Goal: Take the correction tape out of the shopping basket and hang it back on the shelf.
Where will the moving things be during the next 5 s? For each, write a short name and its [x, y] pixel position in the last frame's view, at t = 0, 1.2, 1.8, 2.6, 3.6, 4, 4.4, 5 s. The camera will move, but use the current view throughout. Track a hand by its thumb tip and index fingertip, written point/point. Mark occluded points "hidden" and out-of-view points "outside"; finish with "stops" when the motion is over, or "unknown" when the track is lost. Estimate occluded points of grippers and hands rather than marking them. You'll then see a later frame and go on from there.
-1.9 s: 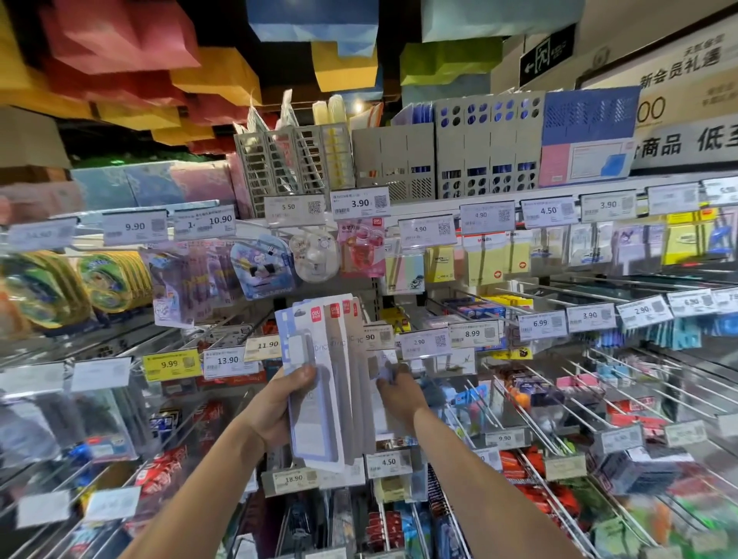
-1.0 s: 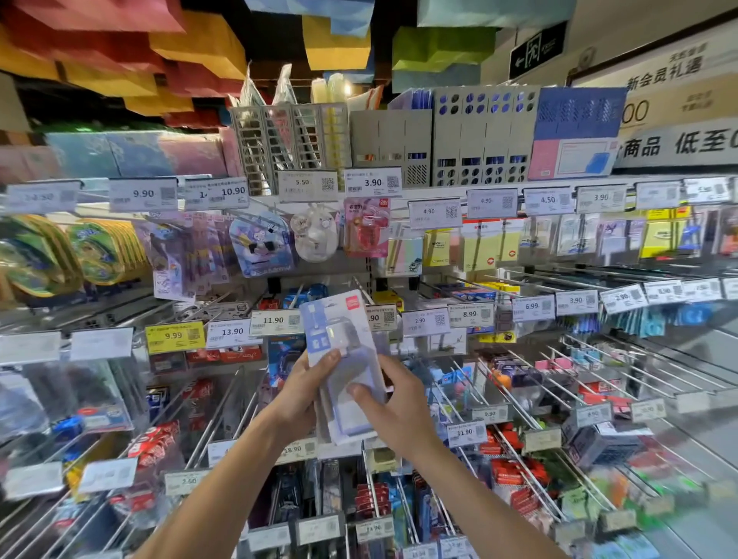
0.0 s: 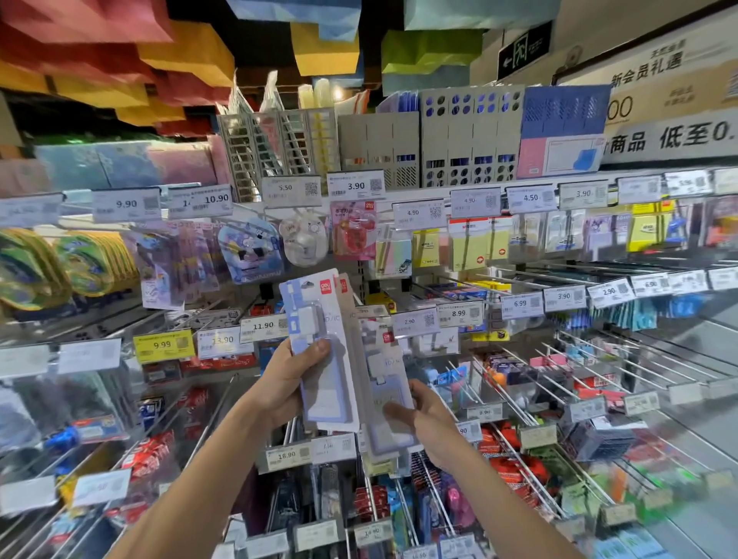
lavender card holder pack: [386, 390] [369, 348] hidden hidden hidden hidden hidden hidden
lavender card holder pack: [321, 352] [320, 342] [321, 337] [385, 423] [371, 367] [371, 354] hidden hidden
grey card holder pack: hidden hidden hidden [353, 344] [347, 345] [351, 346] [355, 345] [380, 388]
left hand: [337, 349]/[344, 335] [334, 333]/[342, 326] [336, 320]/[345, 317] [313, 305]/[339, 322] [308, 304]/[332, 316] [305, 310]/[338, 321] [308, 312]/[338, 323] [296, 311]/[327, 312]
right hand: [383, 409]/[388, 391] [366, 364]/[376, 366] [329, 360]/[352, 344] [393, 450]/[392, 423] [366, 365]/[374, 364] [375, 343]/[372, 363] [355, 348]/[347, 359] [392, 380]/[384, 384]

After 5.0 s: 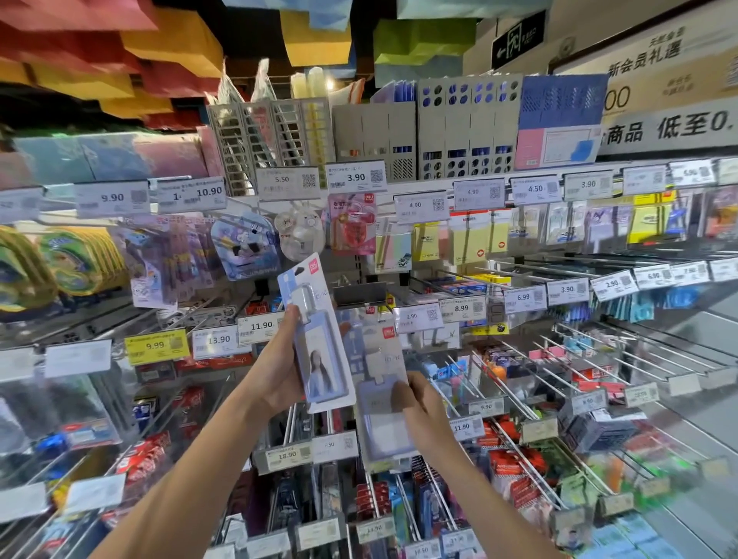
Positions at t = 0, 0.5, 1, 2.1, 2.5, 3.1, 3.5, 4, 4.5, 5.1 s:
grey card holder pack: [382, 386] [366, 363] [369, 348] hidden hidden hidden hidden hidden hidden hidden
card holder pack with woman's photo: [317, 335] [317, 336] [322, 337] [370, 370] [365, 364] [362, 357] [362, 357] [362, 357] [362, 357] hidden
15.90 price tag holder: [363, 294] [363, 294] [363, 294] [363, 294] [361, 295] [363, 315] [363, 315] [363, 315] [363, 315] hidden
left hand: [295, 308]/[327, 309] [300, 308]/[331, 313] [308, 305]/[336, 315] [303, 304]/[323, 321] [303, 306]/[322, 325] [315, 334]/[329, 346] [331, 416]/[327, 402] [308, 476]/[303, 443] outside unknown
right hand: [394, 378]/[386, 382] [378, 354]/[379, 367] [373, 332]/[368, 364] [374, 395]/[372, 375] [370, 375]/[374, 370] [386, 391]/[396, 379] [375, 427]/[377, 410] [358, 456]/[363, 429] outside unknown

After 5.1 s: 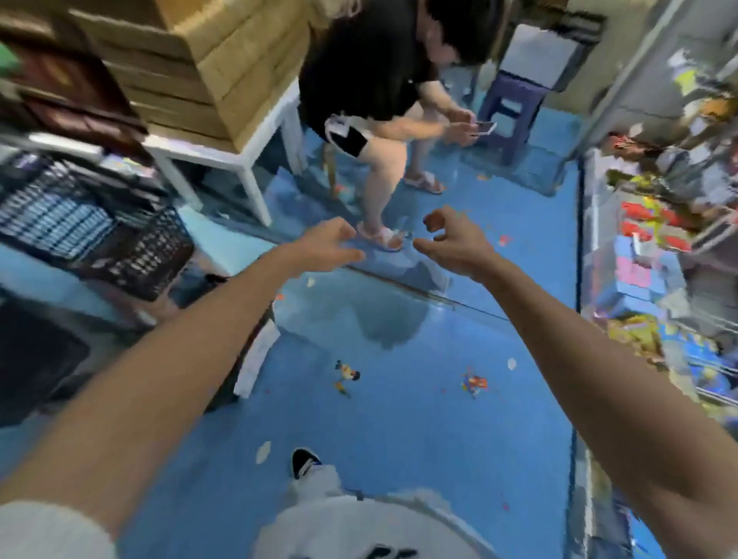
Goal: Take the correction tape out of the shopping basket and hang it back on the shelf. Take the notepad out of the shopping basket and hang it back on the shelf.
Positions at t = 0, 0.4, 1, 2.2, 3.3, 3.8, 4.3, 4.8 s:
blue Hello Kitty notepad: hidden hidden [71, 220] [143, 281] [66, 242] outside outside outside
bunch of red and blue notepads: hidden hidden hidden [134, 275] [46, 249] outside outside outside
left hand: [363, 255]/[352, 241] [84, 257]/[67, 252] [5, 218]/outside [148, 277]/[126, 293] [62, 238]/[54, 246] outside outside outside
right hand: [414, 245]/[426, 230] [140, 224]/[154, 209] [34, 193]/[39, 185] [143, 264]/[125, 270] [48, 231]/[45, 233] outside outside outside

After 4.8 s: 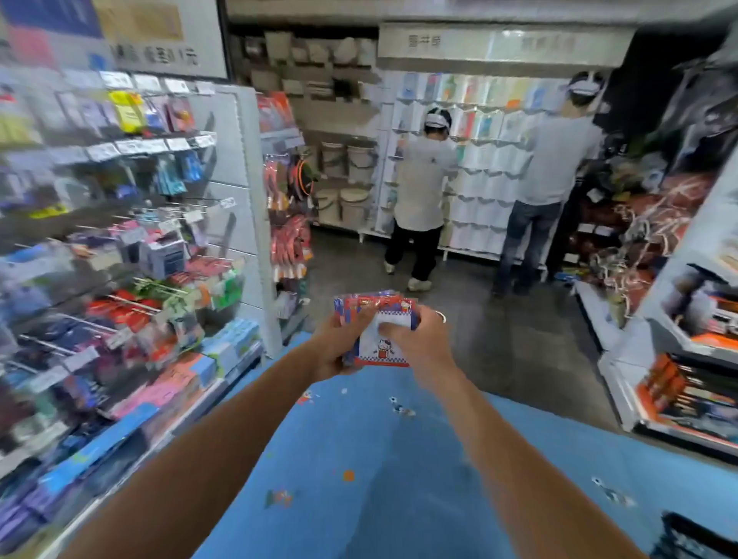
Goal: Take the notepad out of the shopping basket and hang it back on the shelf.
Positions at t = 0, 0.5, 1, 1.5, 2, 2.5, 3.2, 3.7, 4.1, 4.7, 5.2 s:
6.99 price tag holder: hidden hidden hidden [24, 156] [24, 156] [24, 156] [20, 154] [5, 145] stops
blue Hello Kitty notepad: [384, 331] [138, 254] [77, 231] [102, 193] [50, 188] [40, 178] [34, 179] [36, 160] [34, 159] [22, 165] [24, 152]
pink Hello Kitty notepad: hidden hidden [43, 278] [102, 236] [52, 233] [46, 226] [40, 232] [46, 213] [45, 213] [33, 216] [38, 230]
bunch of red and blue notepads: [348, 323] [107, 285] [24, 281] [93, 238] [46, 237] [43, 231] [42, 238] [48, 220] [48, 221] [37, 223] [38, 235]
left hand: [378, 306]/[375, 326] [79, 242]/[122, 275] [21, 254]/outside [69, 191]/[93, 212] [36, 201]/[36, 197] [41, 200]/[38, 196] [26, 207]/[30, 207] [29, 190]/[31, 186] [27, 187]/[28, 186] [14, 187]/outside [31, 226]/[22, 210]
right hand: [380, 330]/[388, 315] [135, 252]/[136, 242] [79, 233]/[82, 224] [94, 199]/[92, 192] [36, 185]/[40, 187] [30, 182]/[35, 183] [45, 166]/[57, 162] [22, 135]/[36, 139] [22, 136]/[38, 141] [22, 137]/[37, 141] [43, 219]/[41, 209]

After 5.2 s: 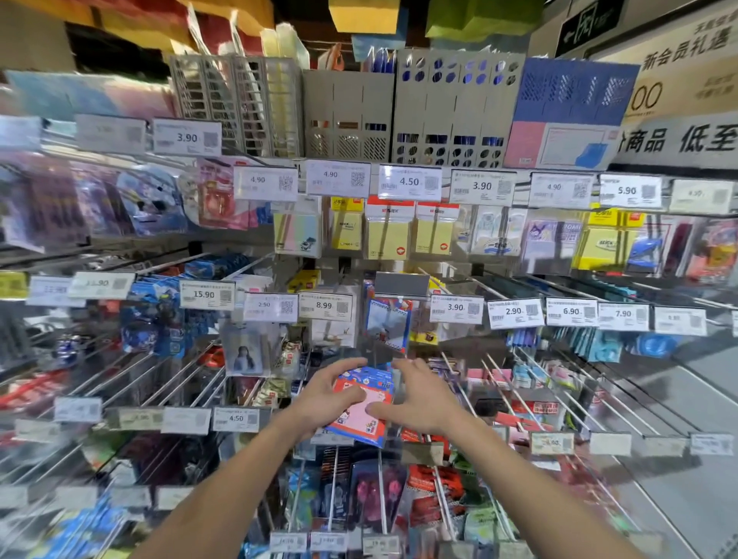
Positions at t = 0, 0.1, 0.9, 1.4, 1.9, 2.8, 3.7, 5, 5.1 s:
pink Hello Kitty notepad: [362, 408] [362, 410] [373, 398] [373, 399] [376, 395] [383, 397] [391, 360] [390, 331] [390, 327]
pink Hello Kitty notepad: hidden hidden hidden hidden hidden hidden [391, 410] [383, 381] [368, 383]
bunch of red and blue notepads: [356, 416] [356, 419] [350, 398] [347, 395] [349, 388] [370, 422] [385, 419] [380, 391] [364, 393]
left hand: [361, 396]/[370, 366] [364, 397]/[366, 355] [342, 377]/[350, 358] [338, 359]/[344, 343] [338, 364]/[343, 344] [376, 387]/[379, 394] [392, 378]/[390, 376] [377, 366]/[379, 361] [361, 378]/[367, 372]
right hand: [370, 402]/[390, 371] [374, 414]/[385, 381] [392, 398]/[398, 381] [389, 401]/[389, 377] [395, 397]/[403, 376] [393, 369]/[396, 372] [393, 342]/[398, 335] [396, 329]/[397, 336] [395, 328]/[398, 332]

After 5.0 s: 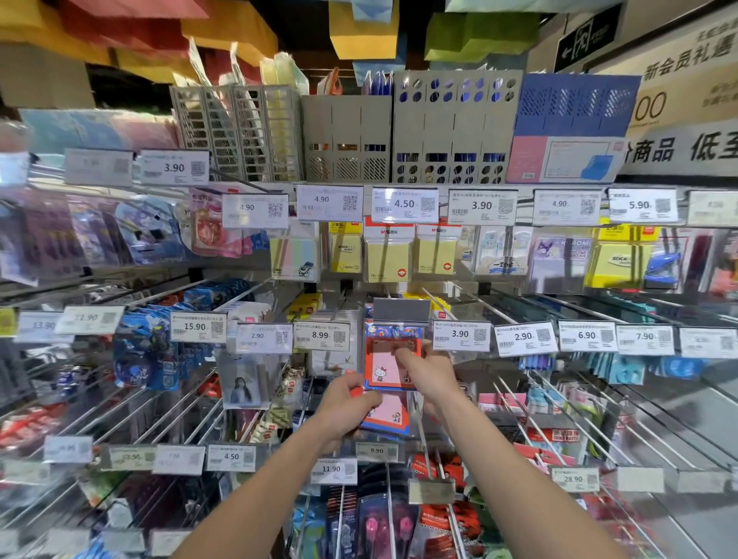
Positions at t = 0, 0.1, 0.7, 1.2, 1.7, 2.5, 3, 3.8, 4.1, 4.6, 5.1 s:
pink Hello Kitty notepad: [386, 413] [371, 415] [366, 428] [374, 447] [381, 440] [381, 433] [391, 424] [392, 406] [387, 387] [393, 367] [391, 362]
bunch of red and blue notepads: [383, 424] [366, 426] [359, 439] [359, 447] [343, 422] [343, 409] [343, 414] [346, 401] [338, 380] [344, 382] [342, 386]
left hand: [380, 396]/[381, 391] [363, 409]/[370, 402] [361, 431]/[342, 383] [362, 438]/[352, 397] [360, 422]/[354, 411] [367, 404]/[371, 409] [369, 404]/[374, 416] [386, 418]/[377, 405] [375, 392]/[370, 385] [369, 372]/[367, 372] [355, 370]/[350, 378]
right hand: [399, 356]/[400, 363] [398, 355]/[401, 359] [384, 393]/[393, 399] [384, 426]/[398, 425] [396, 423]/[404, 405] [394, 406]/[405, 399] [396, 396]/[412, 390] [397, 376]/[411, 367] [388, 389]/[393, 369] [399, 376]/[404, 358] [393, 376]/[396, 367]

